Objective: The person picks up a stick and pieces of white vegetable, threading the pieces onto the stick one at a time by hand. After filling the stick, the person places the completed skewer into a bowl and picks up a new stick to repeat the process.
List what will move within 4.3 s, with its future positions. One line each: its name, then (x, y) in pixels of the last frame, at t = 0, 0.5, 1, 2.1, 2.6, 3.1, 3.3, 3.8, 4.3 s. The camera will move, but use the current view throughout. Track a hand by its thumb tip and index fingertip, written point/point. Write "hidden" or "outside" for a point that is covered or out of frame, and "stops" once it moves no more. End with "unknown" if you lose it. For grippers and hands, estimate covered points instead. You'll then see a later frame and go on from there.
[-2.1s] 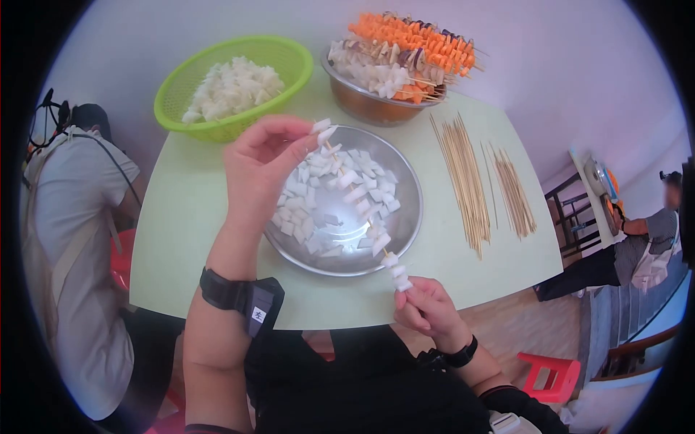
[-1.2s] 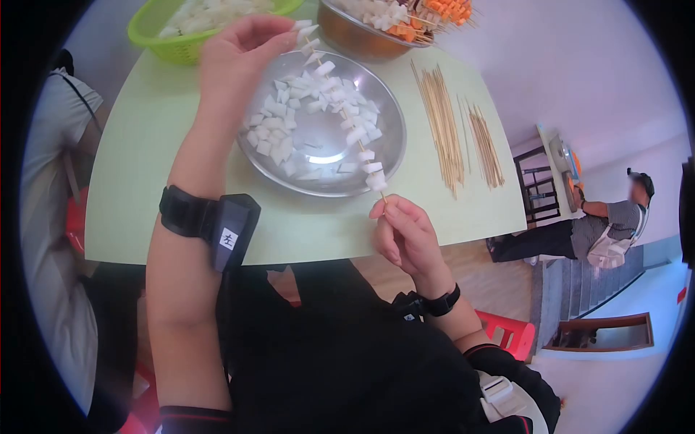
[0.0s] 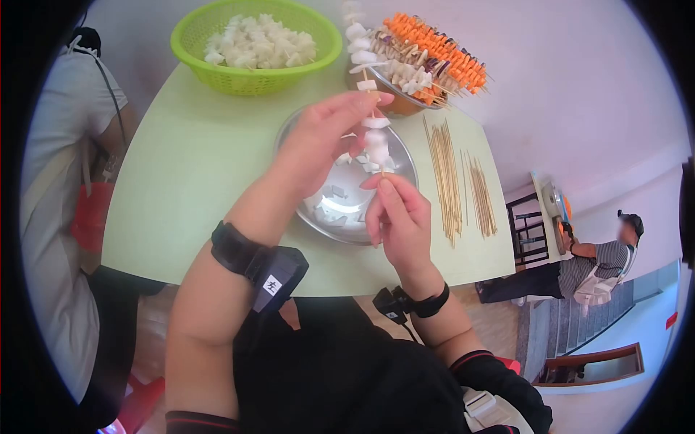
skewer filled with white vegetable pieces: (367, 87) (353, 71) (349, 64) (290, 45) hidden hidden hidden hidden hidden
left hand: (368, 99)/(386, 101) (355, 87)/(377, 86) (354, 85)/(375, 86) (371, 139)/(376, 124) (362, 136)/(365, 126) (361, 149)/(361, 142) (361, 152)/(358, 146) (361, 185)/(361, 176) (358, 183)/(358, 174)
right hand: (387, 183)/(364, 187) (382, 165)/(355, 172) (385, 173)/(361, 175) (353, 43)/(348, 54) (418, 163)/(412, 167) (467, 223)/(465, 224) (473, 223)/(473, 225) (465, 218)/(467, 220) (477, 222)/(476, 226)

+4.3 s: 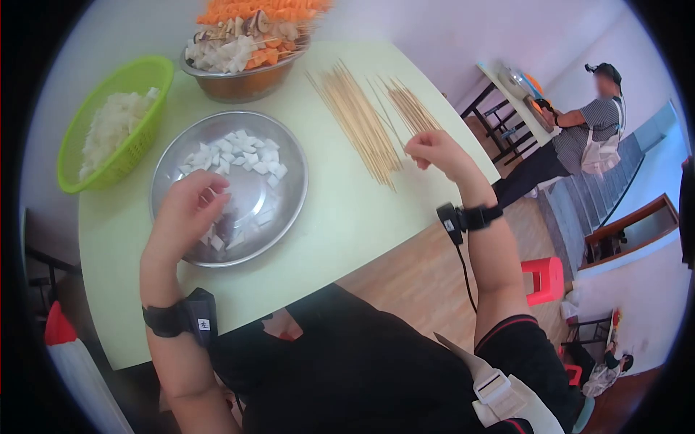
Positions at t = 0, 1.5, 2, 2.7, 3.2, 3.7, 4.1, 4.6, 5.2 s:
thin bamboo stick: (386, 117) (274, 189) (341, 174) (332, 169) (276, 150) (201, 182) (203, 181) (209, 182) (209, 185)
white vegetable piece: hidden hidden hidden hidden (178, 120) (149, 127) stops
left hand: (224, 198)/(223, 189) (188, 153)/(197, 154) (237, 179)/(235, 171) (246, 162)/(245, 152) (176, 132)/(174, 123) (147, 140)/(147, 131) (146, 139)/(144, 130) (151, 140)/(149, 131) (153, 139)/(146, 131)
right hand: (409, 151)/(411, 155) (338, 227)/(330, 216) (379, 213)/(366, 222) (384, 221)/(367, 219) (353, 229)/(330, 221) (270, 250)/(245, 213) (275, 245)/(251, 211) (284, 245)/(260, 213) (283, 241)/(251, 220)

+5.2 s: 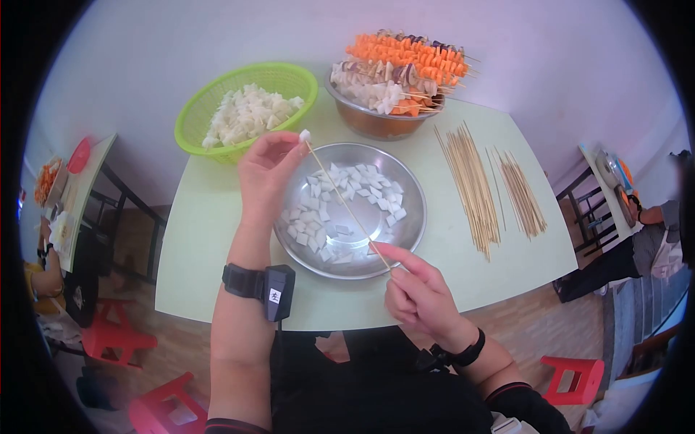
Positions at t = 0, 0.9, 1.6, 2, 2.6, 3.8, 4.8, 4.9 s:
thin bamboo stick: (347, 206) (352, 201) (344, 192) (331, 184) (311, 168) (280, 108) (341, 74) (375, 67)
white vegetable piece: (304, 136) (313, 140) (301, 133) (284, 125) (256, 119) (313, 139) (376, 104) (412, 86)
left hand: (302, 147)/(296, 137) (308, 154)/(304, 143) (298, 148)/(292, 138) (282, 140)/(276, 131) (258, 134)/(251, 125) (313, 153)/(304, 141) (322, 159)/(318, 141) (332, 170)/(332, 156)
right hand: (397, 273)/(374, 247) (391, 266)/(383, 232) (391, 260)/(377, 232) (383, 250)/(368, 220) (347, 216)/(332, 179) (324, 154)/(323, 161) (387, 118)/(379, 120) (428, 107)/(421, 106)

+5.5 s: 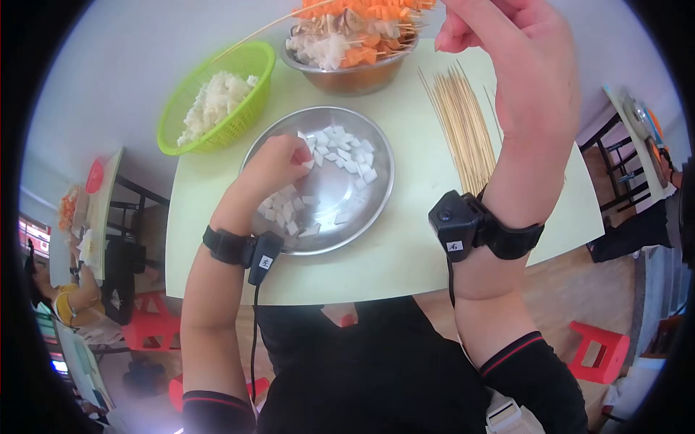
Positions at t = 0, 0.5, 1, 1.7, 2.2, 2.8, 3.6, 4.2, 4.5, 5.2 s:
thin bamboo stick: (315, 7) (304, 3) (241, 13) (220, 32) (203, 44) (202, 55) (191, 65) (169, 87) (156, 122) (136, 157)
white vegetable piece: (335, 2) outside outside (315, 1) (283, 18) (277, 40) (254, 58) (242, 97) (234, 139) (198, 180)
white vegetable piece: (308, 163) (196, 62) (167, 65) (152, 68) (137, 75) (138, 76) (139, 75) (125, 85) (106, 103) (87, 134)
left hand: (303, 168)/(302, 161) (190, 71)/(193, 61) (158, 77)/(167, 63) (147, 80)/(151, 70) (135, 87)/(138, 77) (134, 89)/(138, 78) (136, 89)/(139, 82) (129, 99)/(124, 91) (101, 117)/(105, 105) (84, 150)/(85, 141)
right hand: outside outside outside outside outside/(310, 34) (282, 35)/(292, 81) (256, 54)/(272, 115) (248, 97)/(248, 111) (246, 157)/(241, 153) (207, 192)/(207, 179)

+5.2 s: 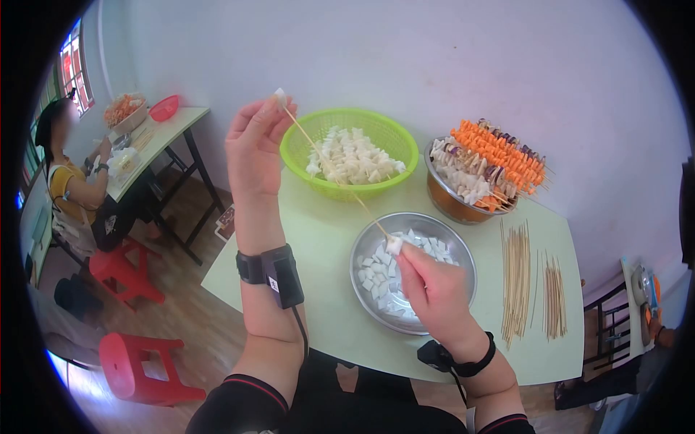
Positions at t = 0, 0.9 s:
right hand: (403, 261)/(400, 248) (414, 257)/(390, 266)

